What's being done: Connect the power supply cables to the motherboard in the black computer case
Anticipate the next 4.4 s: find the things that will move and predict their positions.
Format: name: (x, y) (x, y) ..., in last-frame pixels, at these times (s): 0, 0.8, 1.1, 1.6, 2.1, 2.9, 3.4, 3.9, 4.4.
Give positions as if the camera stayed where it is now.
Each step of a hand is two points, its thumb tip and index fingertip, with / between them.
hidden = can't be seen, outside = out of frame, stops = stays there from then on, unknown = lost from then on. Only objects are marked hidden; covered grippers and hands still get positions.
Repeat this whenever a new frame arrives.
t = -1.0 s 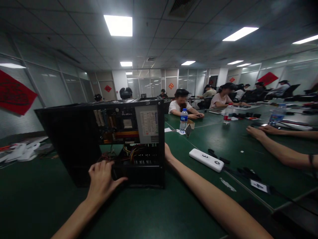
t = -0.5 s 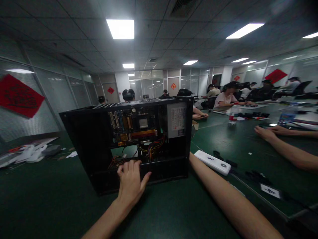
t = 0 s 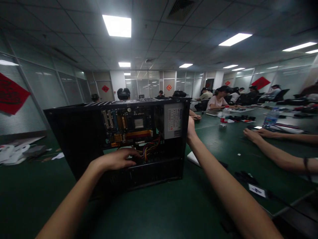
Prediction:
multicolored power cable bundle: (148, 151) (138, 151) (138, 151) (140, 148) (140, 150) stops
left hand: (135, 163)/(141, 157) (136, 136)/(134, 140) (134, 141)/(136, 136) (134, 140)/(133, 136) (136, 142)/(139, 139) (135, 143)/(137, 143) (136, 146)/(138, 145) (135, 144)/(135, 145) (135, 145)/(136, 145)
right hand: (182, 109)/(179, 112) (142, 141)/(133, 134) (145, 139)/(139, 136) (146, 139)/(139, 135) (143, 141)/(136, 137) (147, 142)/(146, 143) (147, 145)/(146, 146) (147, 146)/(145, 147) (142, 144)/(141, 144)

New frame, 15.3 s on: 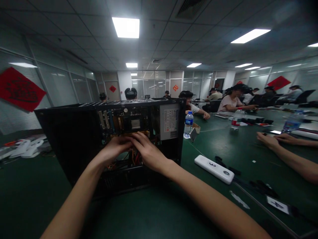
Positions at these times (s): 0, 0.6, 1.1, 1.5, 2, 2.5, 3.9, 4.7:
left hand: (134, 144)/(138, 142) (133, 150)/(138, 145) (130, 149)/(134, 142) (132, 147)/(134, 146) (132, 148)/(134, 146) (132, 148)/(136, 146) (134, 147)/(136, 148) (133, 146)/(135, 149)
right hand: (139, 149)/(129, 140) (142, 149)/(136, 142) (147, 148)/(144, 147) (146, 149)/(144, 148) (145, 150)/(143, 149) (142, 144)/(141, 145) (145, 146)/(142, 146) (145, 145)/(143, 146)

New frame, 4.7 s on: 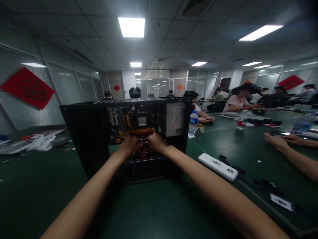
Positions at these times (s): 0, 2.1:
left hand: (140, 142)/(141, 145) (132, 162)/(127, 155)
right hand: (151, 141)/(149, 142) (171, 142)/(167, 141)

